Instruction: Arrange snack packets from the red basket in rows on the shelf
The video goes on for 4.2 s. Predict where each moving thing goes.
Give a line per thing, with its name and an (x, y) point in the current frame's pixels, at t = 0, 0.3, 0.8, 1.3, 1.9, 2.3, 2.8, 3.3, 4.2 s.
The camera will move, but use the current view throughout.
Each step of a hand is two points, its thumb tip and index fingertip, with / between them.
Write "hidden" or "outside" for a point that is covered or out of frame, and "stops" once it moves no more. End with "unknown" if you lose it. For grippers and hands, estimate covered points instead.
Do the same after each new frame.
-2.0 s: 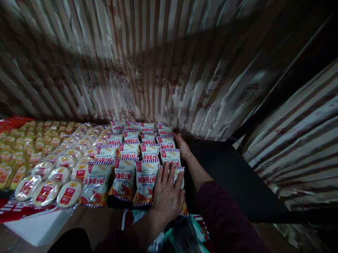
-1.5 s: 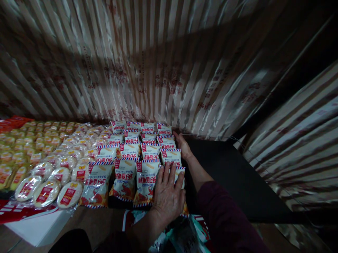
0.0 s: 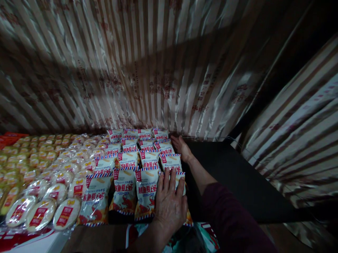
right hand: (180, 135)/(171, 137) (179, 136)/(169, 138) (186, 142)/(174, 141) (188, 147)/(176, 144) (184, 148)/(173, 147) (182, 148)/(172, 147) (182, 148)/(173, 146) (184, 143)/(175, 142) (180, 139)/(171, 139)

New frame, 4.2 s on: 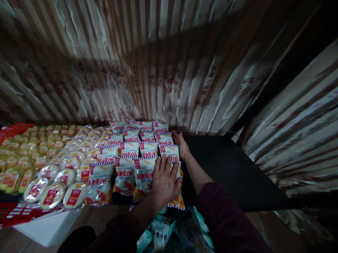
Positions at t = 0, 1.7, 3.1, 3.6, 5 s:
left hand: (182, 179)/(179, 162) (163, 179)/(161, 164) (178, 204)/(180, 184) (176, 221)/(183, 203) outside

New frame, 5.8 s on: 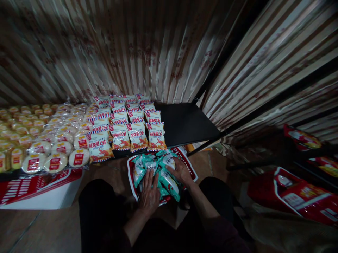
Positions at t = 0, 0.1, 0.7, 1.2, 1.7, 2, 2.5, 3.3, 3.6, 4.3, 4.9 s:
teal and white snack packet: (168, 162) (168, 162) (167, 161) (168, 161) (169, 160) (169, 160) (168, 160) (171, 160) (171, 160) (179, 167) (176, 170)
left hand: (156, 188)/(158, 174) (156, 187)/(158, 174) (154, 187)/(157, 174) (156, 187)/(158, 173) (161, 183)/(163, 170) (165, 178)/(163, 165) (165, 177)/(164, 165) (167, 178)/(168, 165) (169, 176)/(167, 164) (181, 178)/(166, 161) (176, 167)/(170, 162)
right hand: (167, 166)/(171, 158) (167, 166)/(171, 158) (168, 166)/(170, 159) (168, 166)/(170, 159) (169, 163)/(171, 155) (169, 162)/(171, 158) (168, 162)/(170, 159) (173, 162)/(173, 158) (173, 163)/(173, 157) (184, 164)/(182, 157) (179, 159)/(178, 158)

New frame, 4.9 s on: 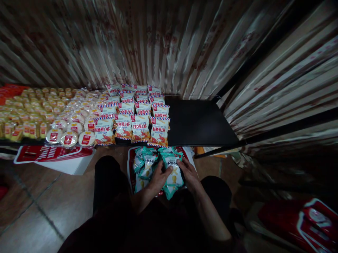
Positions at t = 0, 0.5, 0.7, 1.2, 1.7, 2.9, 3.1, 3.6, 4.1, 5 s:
teal and white snack packet: (172, 169) (171, 169) (169, 168) (167, 167) (165, 167) (165, 162) (165, 164) (162, 167) (160, 170) (167, 165)
left hand: (173, 166)/(169, 160) (168, 164)/(166, 162) (166, 163)/(163, 162) (160, 162)/(161, 162) (159, 161)/(160, 163) (164, 173)/(160, 161) (162, 169)/(160, 161) (158, 172)/(160, 162) (159, 168)/(160, 164) (168, 172)/(163, 160)
right hand: (178, 159)/(178, 158) (177, 159)/(175, 158) (174, 162)/(173, 158) (169, 165)/(170, 158) (171, 163)/(168, 163) (169, 166)/(169, 157) (173, 166)/(169, 158) (168, 169)/(171, 156) (163, 173)/(167, 157) (168, 174)/(173, 158)

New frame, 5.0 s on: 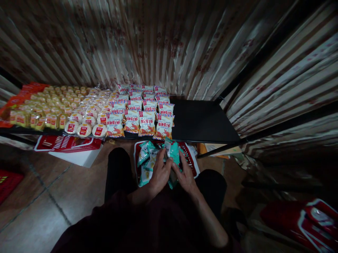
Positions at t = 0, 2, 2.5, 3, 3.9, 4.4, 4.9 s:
teal and white snack packet: (172, 155) (186, 157) (185, 157) (185, 157) (189, 150) (186, 143) (187, 140)
left hand: (172, 159)/(168, 150) (141, 160)/(141, 147) (139, 156)/(138, 144) (140, 154)/(139, 145) (177, 157)/(182, 154) (177, 152)/(178, 146) (183, 142)/(180, 136)
right hand: (172, 162)/(177, 150) (186, 162)/(186, 157) (185, 162)/(185, 156) (185, 162)/(185, 156) (193, 154)/(189, 147) (190, 148)/(186, 142) (190, 143)/(187, 138)

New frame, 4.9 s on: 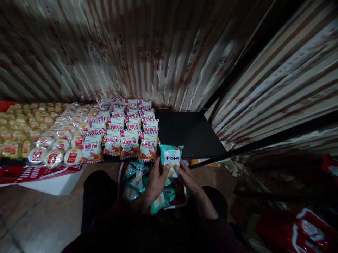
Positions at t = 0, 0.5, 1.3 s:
teal and white snack packet: (171, 161) (174, 151) (175, 128)
left hand: (167, 165)/(164, 156) (170, 155)/(167, 149) (172, 133)/(167, 127)
right hand: (174, 166)/(172, 158) (178, 153)/(175, 151) (181, 132)/(179, 130)

